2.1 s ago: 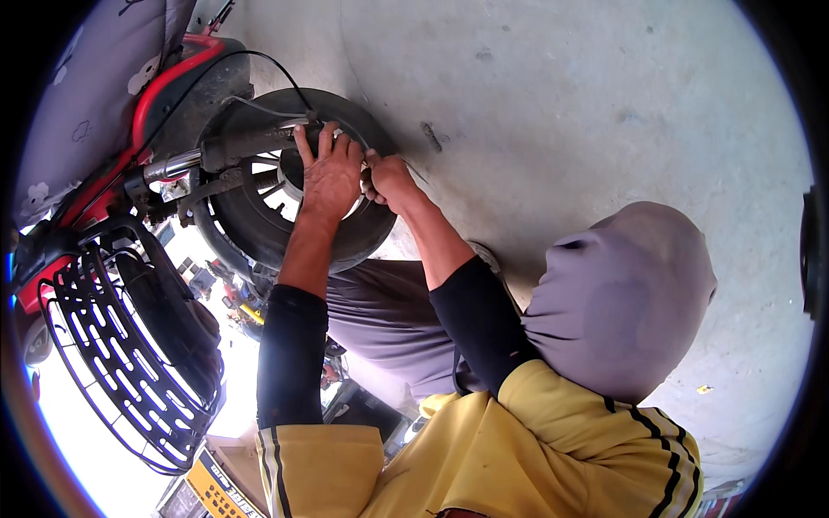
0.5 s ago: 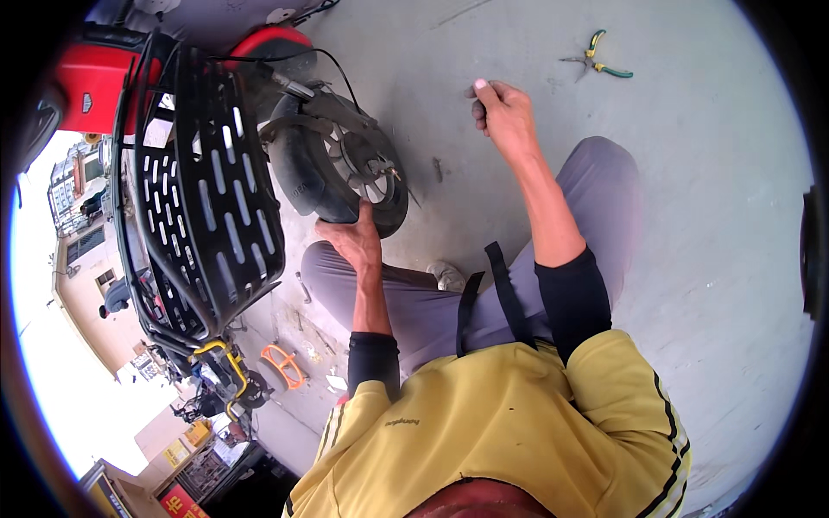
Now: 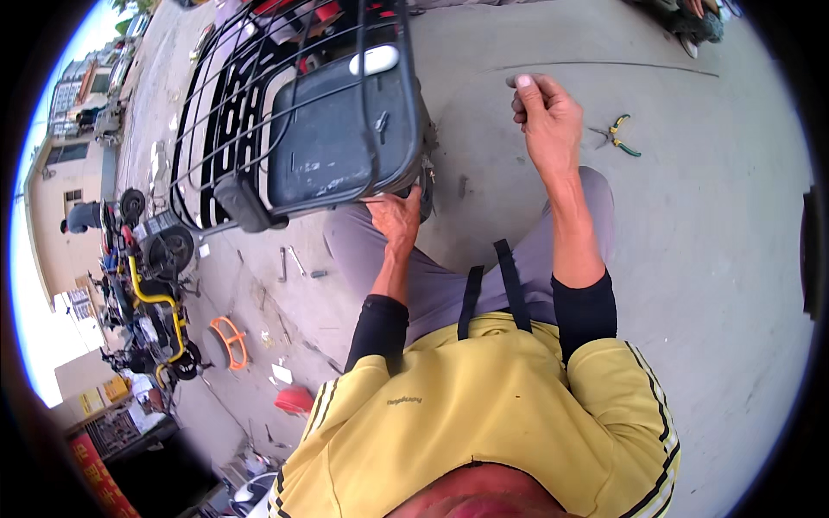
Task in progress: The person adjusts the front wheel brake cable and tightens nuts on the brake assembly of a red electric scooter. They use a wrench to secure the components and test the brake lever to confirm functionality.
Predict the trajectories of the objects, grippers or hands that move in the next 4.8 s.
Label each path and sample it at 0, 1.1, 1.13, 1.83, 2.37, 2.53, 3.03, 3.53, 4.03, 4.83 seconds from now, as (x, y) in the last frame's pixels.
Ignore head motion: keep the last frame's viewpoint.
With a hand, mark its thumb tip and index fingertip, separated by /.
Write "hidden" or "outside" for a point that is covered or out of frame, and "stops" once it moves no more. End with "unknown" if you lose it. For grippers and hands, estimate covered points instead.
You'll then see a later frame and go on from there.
red electric scooter with basket: (324, 52) outside outside outside outside outside outside outside outside outside
left hand: (418, 185)/(369, 179) (413, 175)/(409, 177) (412, 175)/(407, 177) (216, 188)/(196, 185) unknown
right hand: (520, 79)/(512, 87) (560, 27)/outside (554, 23)/outside (410, 101)/(425, 52) (422, 105)/(420, 61) (422, 109)/(416, 67) (456, 101)/(448, 68) (535, 84)/(521, 66) (527, 84)/(516, 70) (473, 105)/(459, 63)

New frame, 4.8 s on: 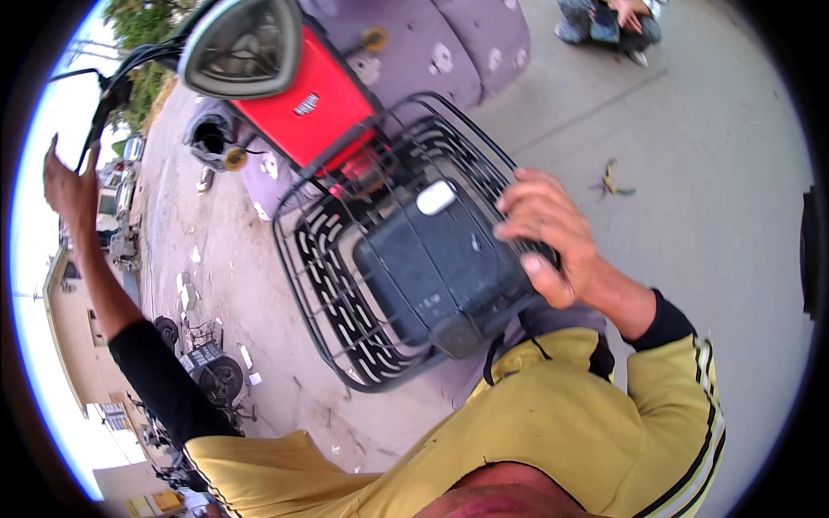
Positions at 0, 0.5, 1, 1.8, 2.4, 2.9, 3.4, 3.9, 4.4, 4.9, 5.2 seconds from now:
red electric scooter with basket: (337, 136) (348, 158) (351, 153) (368, 142) stops
left hand: (95, 144)/(67, 135) (435, 390)/(367, 346) (406, 384)/(333, 346) (470, 278)/(474, 257) (462, 277)/(461, 267) stops
right hand: (528, 264)/(511, 232) (387, 341)/(393, 306) (490, 251)/(493, 245) (458, 283)/(453, 290) stops

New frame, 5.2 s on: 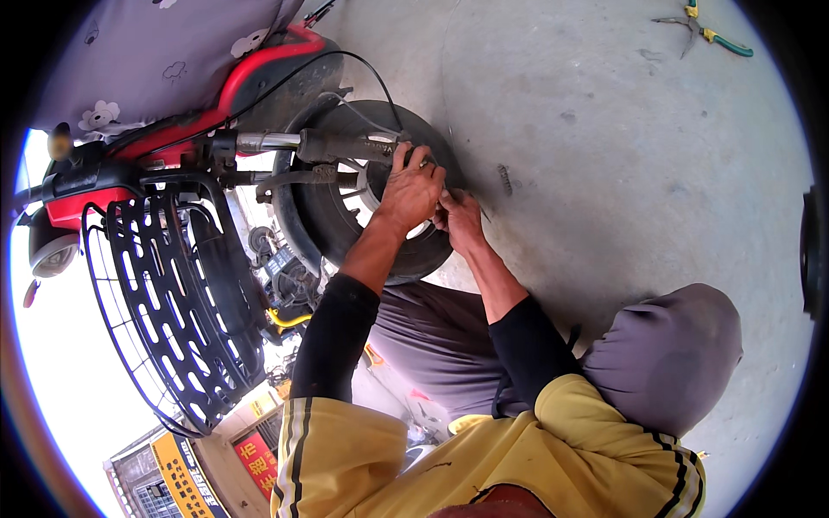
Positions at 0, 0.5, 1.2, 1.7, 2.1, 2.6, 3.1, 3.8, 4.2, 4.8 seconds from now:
red electric scooter with basket: (140, 179) (140, 179) (140, 179) (140, 179) (140, 179) (140, 179) (140, 179) (140, 179) (140, 179) (153, 209)
left hand: (435, 188)/(433, 179) (435, 191)/(433, 180) (432, 187)/(435, 178) (433, 186)/(433, 178) (432, 186)/(434, 177) (432, 187)/(433, 178) (432, 187)/(433, 178) (433, 185)/(434, 177) (432, 185)/(435, 175) (413, 289)/(417, 271)
right hand: (446, 186)/(437, 200) (445, 185)/(436, 203) (444, 183)/(433, 201) (443, 186)/(432, 201) (441, 186)/(432, 200) (444, 184)/(430, 201) (445, 184)/(432, 202) (441, 184)/(432, 198) (450, 178)/(450, 206) (215, 416)/(161, 366)

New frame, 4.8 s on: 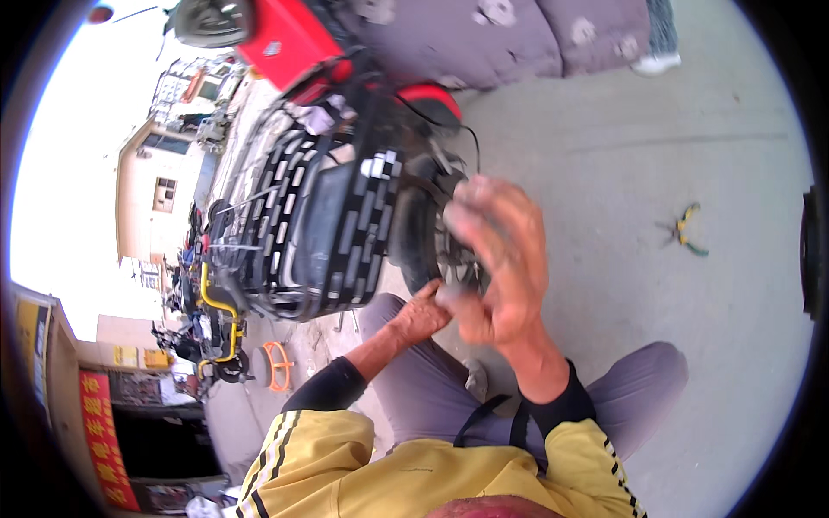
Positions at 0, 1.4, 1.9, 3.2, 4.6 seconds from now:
red electric scooter with basket: (343, 104) (409, 54) (339, 61) (333, 120) (340, 99)
black brake cable: (469, 129) hidden hidden (493, 156) (501, 214)
left hand: (443, 318)/(453, 306) (165, 29)/(188, 14) (172, 84)/(192, 59) (223, 301)/(221, 289) (263, 186)/(265, 164)
right hand: (428, 287)/(446, 212) (469, 299)/(517, 224) (421, 295)/(475, 222) (494, 154)/(494, 148) (464, 212)/(465, 218)

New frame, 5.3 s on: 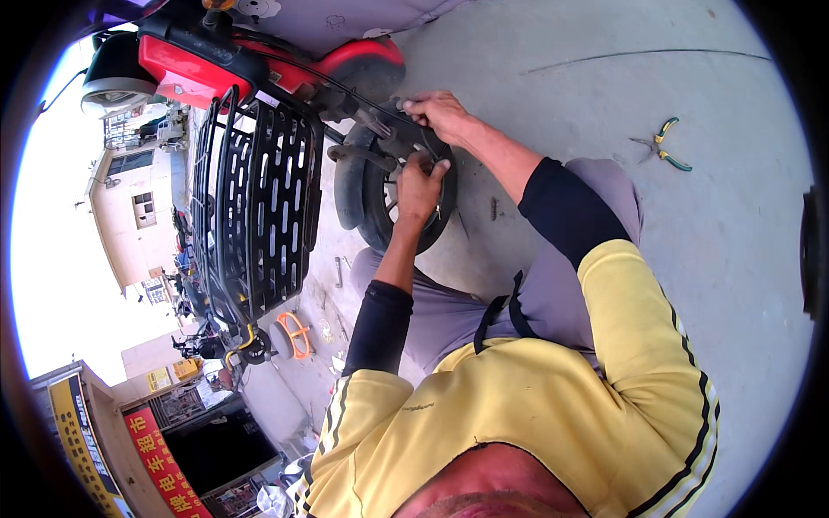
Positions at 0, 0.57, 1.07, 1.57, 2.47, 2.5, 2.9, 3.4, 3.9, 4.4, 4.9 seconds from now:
black brake cable: (412, 119) (440, 91) (423, 91) (415, 97) (421, 60) (423, 57) (432, 61) (425, 66) (433, 80) (446, 94) (424, 91)
left hand: (441, 163)/(422, 151) (431, 89)/(435, 87) (404, 91)/(407, 89) (397, 92)/(398, 92) (447, 113)/(444, 103) (448, 111)/(448, 98) (405, 79)/(422, 58) (409, 85)/(423, 68) (428, 108)/(447, 85) (425, 111)/(436, 93) (430, 257)/(446, 232)
right hand: (405, 107)/(400, 109) (448, 72)/(454, 63) (421, 112)/(432, 89) (413, 113)/(419, 96) (408, 122)/(422, 114) (410, 119)/(424, 111) (410, 126)/(424, 113) (405, 124)/(414, 114) (410, 117)/(412, 116) (426, 111)/(442, 104) (429, 97)/(434, 91)

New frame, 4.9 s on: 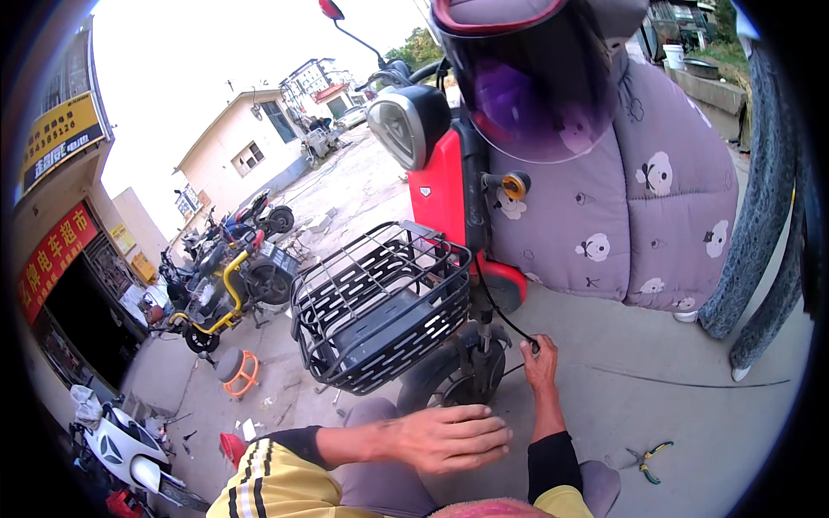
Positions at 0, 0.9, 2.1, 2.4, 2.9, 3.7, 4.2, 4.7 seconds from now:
red electric scooter with basket: (460, 240) (460, 240) (434, 180) (435, 169) (425, 169) (433, 235) (476, 231) (476, 231)
black brake cable: (525, 337) hidden hidden hidden hidden (520, 343) (520, 343) (498, 356)
left hand: (481, 447)/(504, 440) (392, 94)/(406, 105) (408, 88)/(403, 80) (418, 89)/(428, 94) (409, 83)/(416, 86) (392, 79)/(394, 85) (538, 339)/(555, 341) (478, 353)/(496, 355)
right hand: (524, 343)/(529, 342) (407, 308)/(472, 321) (406, 128)/(453, 91) (398, 133)/(444, 85) (396, 123)/(427, 65) (476, 408)/(482, 411) (432, 421)/(442, 422) (445, 410)/(462, 411)

